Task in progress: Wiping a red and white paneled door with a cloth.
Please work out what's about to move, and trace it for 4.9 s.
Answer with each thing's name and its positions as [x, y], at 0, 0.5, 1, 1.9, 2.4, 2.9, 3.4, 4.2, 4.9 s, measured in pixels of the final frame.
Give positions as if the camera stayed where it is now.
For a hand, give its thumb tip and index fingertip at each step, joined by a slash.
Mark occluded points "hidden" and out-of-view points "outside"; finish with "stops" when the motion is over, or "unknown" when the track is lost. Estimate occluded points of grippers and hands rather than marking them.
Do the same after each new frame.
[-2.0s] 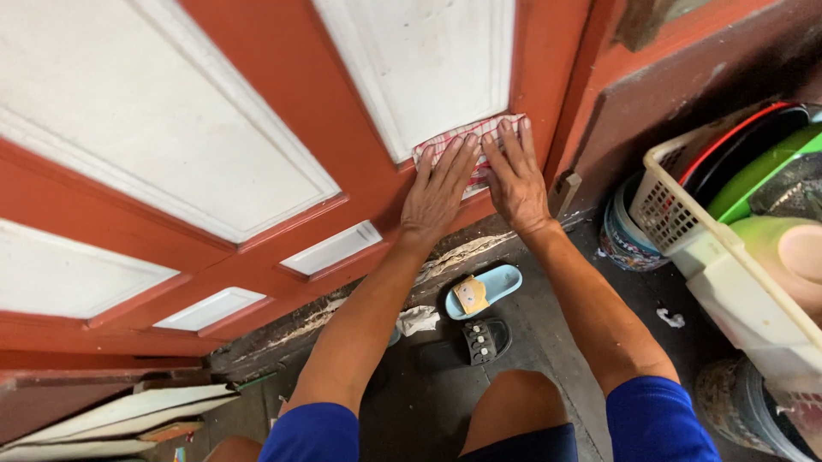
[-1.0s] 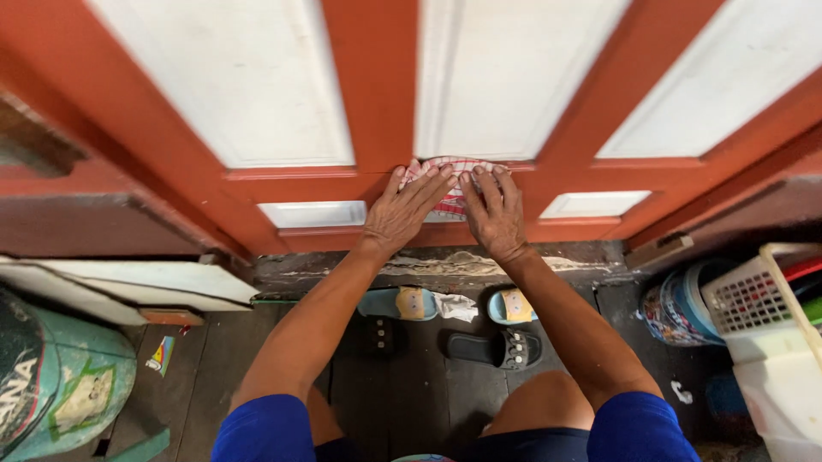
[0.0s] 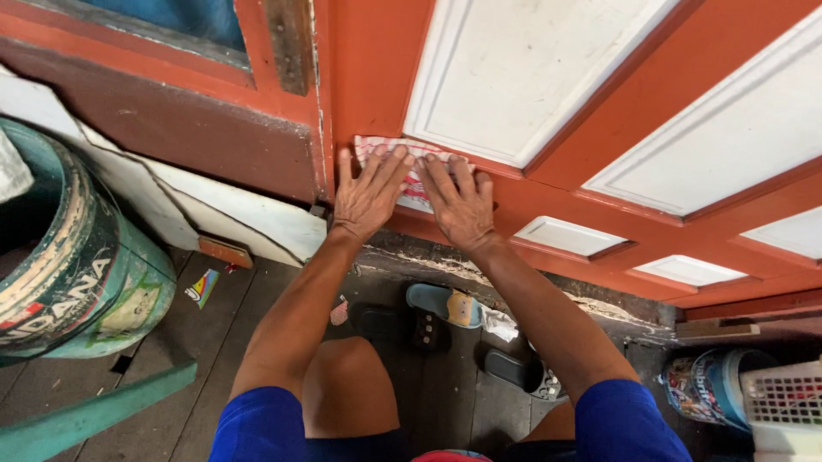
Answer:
red and white checkered cloth: [411, 171] [415, 166] [463, 177] [679, 255] [713, 263] [658, 257] [559, 228] [409, 165] [350, 129]
left hand: [400, 188]/[409, 158] [398, 185]/[413, 156] [438, 188]/[458, 166] [629, 252]/[683, 246] [661, 260]/[720, 257] [605, 262]/[653, 247] [511, 223]/[558, 219] [370, 172]/[409, 151] [311, 137]/[349, 114]
right hand: [436, 189]/[424, 163] [440, 188]/[428, 160] [487, 203]/[478, 174] [685, 282]/[699, 254] [718, 292]/[738, 265] [676, 281]/[685, 260] [579, 250]/[581, 229] [437, 185]/[423, 158] [380, 147]/[360, 117]

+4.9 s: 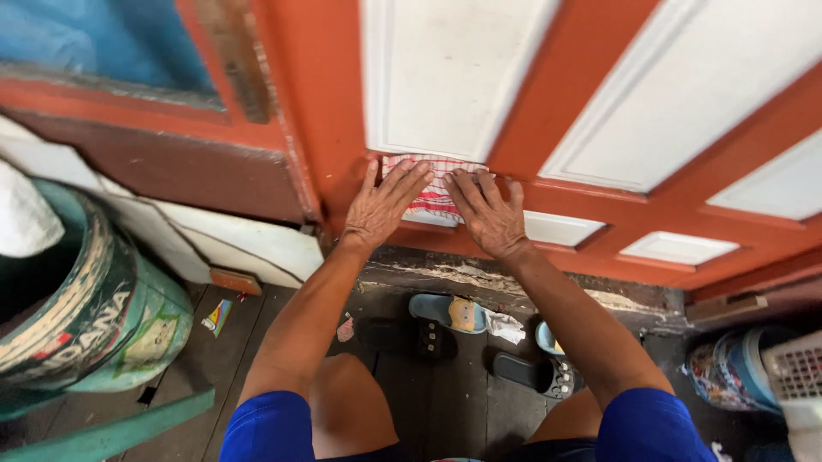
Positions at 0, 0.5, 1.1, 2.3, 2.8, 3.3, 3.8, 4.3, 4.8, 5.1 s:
red and white checkered cloth: [434, 186] [461, 183] [571, 205] [747, 257] [685, 261] [616, 241] [534, 208] [438, 180] [431, 168] [453, 170]
left hand: [391, 194]/[429, 172] [423, 189]/[454, 172] [523, 206]/[564, 195] [677, 246]/[755, 252] [616, 253]/[685, 252] [552, 235]/[611, 233] [484, 212]/[531, 198] [394, 193]/[430, 168] [388, 177]/[425, 154] [410, 175]/[445, 159]
right hand: [467, 201]/[450, 177] [491, 205]/[478, 178] [594, 229]/[595, 202] [759, 277]/[788, 257] [702, 278]/[723, 261] [640, 255]/[648, 237] [553, 234]/[560, 204] [469, 193]/[456, 168] [465, 183]/[447, 158] [483, 185]/[471, 159]

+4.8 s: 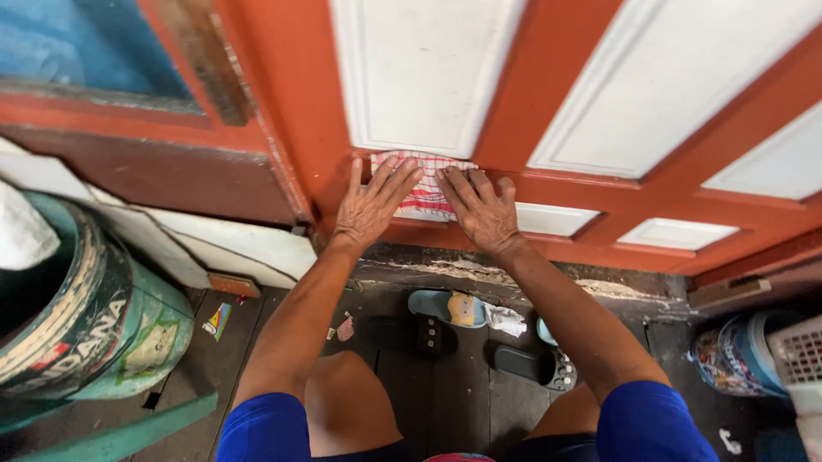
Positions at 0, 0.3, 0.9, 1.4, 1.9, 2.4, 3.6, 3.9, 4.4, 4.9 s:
red and white checkered cloth: [425, 184] [447, 185] [529, 192] [650, 224] [705, 235] [632, 233] [658, 149] [656, 172] [732, 135] [736, 156]
left hand: [383, 195]/[418, 170] [405, 190]/[439, 173] [473, 197]/[518, 184] [580, 216]/[642, 212] [637, 228]/[707, 226] [568, 235]/[624, 222] [601, 153]/[664, 132] [607, 179]/[666, 158] [683, 154]/[754, 119] [682, 175]/[756, 138]
right hand: [461, 198]/[441, 174] [479, 198]/[465, 173] [563, 218]/[559, 187] [678, 249]/[683, 221] [702, 255]/[742, 232] [603, 254]/[638, 226] [641, 168]/[679, 138] [642, 193]/[680, 164] [711, 160]/[758, 130] [720, 176]/[763, 146]

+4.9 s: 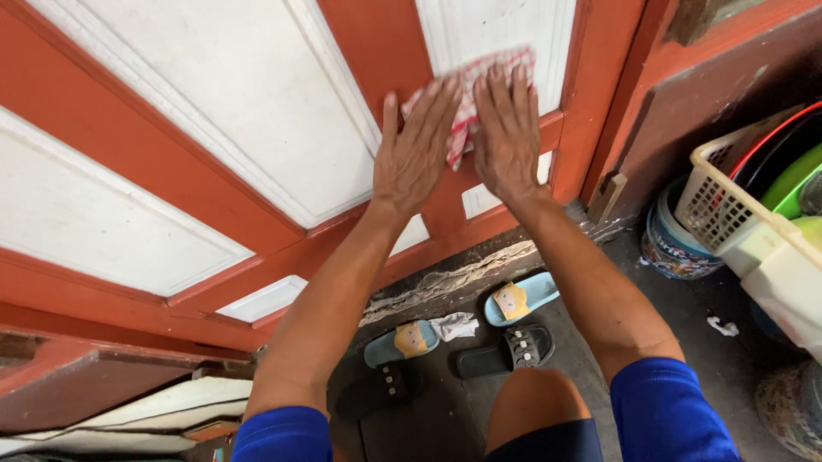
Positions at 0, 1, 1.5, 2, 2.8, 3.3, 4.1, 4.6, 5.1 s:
red and white checkered cloth: [467, 100] [484, 101] [497, 118] [502, 19] hidden hidden hidden hidden hidden
left hand: [446, 139]/[456, 87] [451, 128]/[482, 80] [451, 158]/[458, 125] [425, 30]/outside unknown
right hand: [480, 116]/[481, 79] [493, 115]/[499, 76] [476, 125]/[518, 81] [468, 34]/outside unknown

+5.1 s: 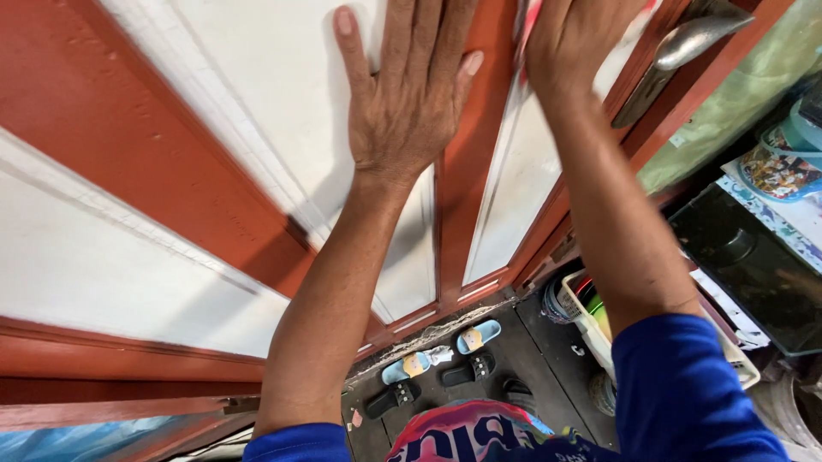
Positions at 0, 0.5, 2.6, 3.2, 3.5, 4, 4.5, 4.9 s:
red and white checkered cloth: [570, 54] [557, 109] [571, 29] [549, 124] [581, 32] outside [591, 26] [544, 124]
left hand: [482, 59]/outside [476, 37]/outside [487, 35]/outside [451, 51]/outside [457, 47]/outside [453, 42]/outside [448, 55]/outside [422, 49]/outside

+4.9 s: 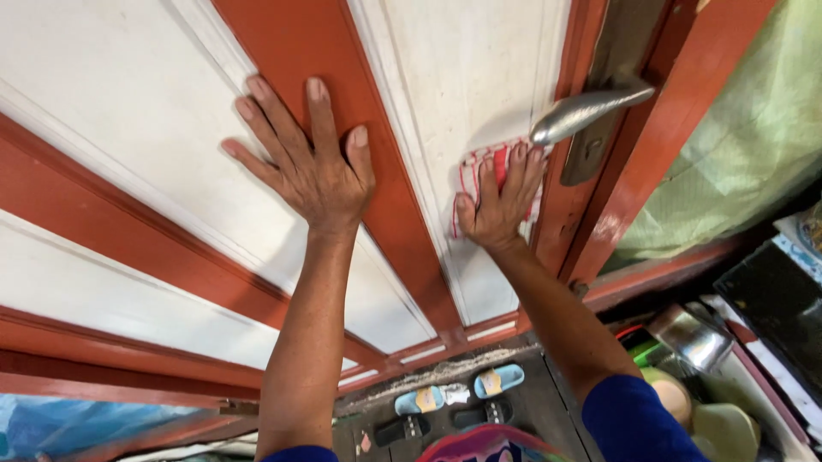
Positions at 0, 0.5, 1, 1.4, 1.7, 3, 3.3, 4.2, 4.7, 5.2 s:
red and white checkered cloth: [498, 184] [499, 64] [490, 45] [499, 153] [498, 210] [502, 72] [491, 146] [473, 193] [472, 19] [472, 107]
left hand: [359, 124]/[316, 82] [369, 124]/[328, 82] [371, 130]/[329, 87] [353, 141]/[309, 101] [342, 138]/[297, 102] [374, 134]/[339, 92] [372, 167]/[339, 136] [390, 174]/[362, 140] [399, 170]/[376, 140] [394, 177]/[372, 143]
right hand: [464, 190]/[491, 152] [446, 56]/outside [441, 5]/outside [457, 162]/[492, 115] [464, 223]/[486, 189] [448, 69]/[492, 4] [448, 156]/[476, 109] [439, 198]/[441, 171] [423, 12]/outside [429, 85]/[432, 50]

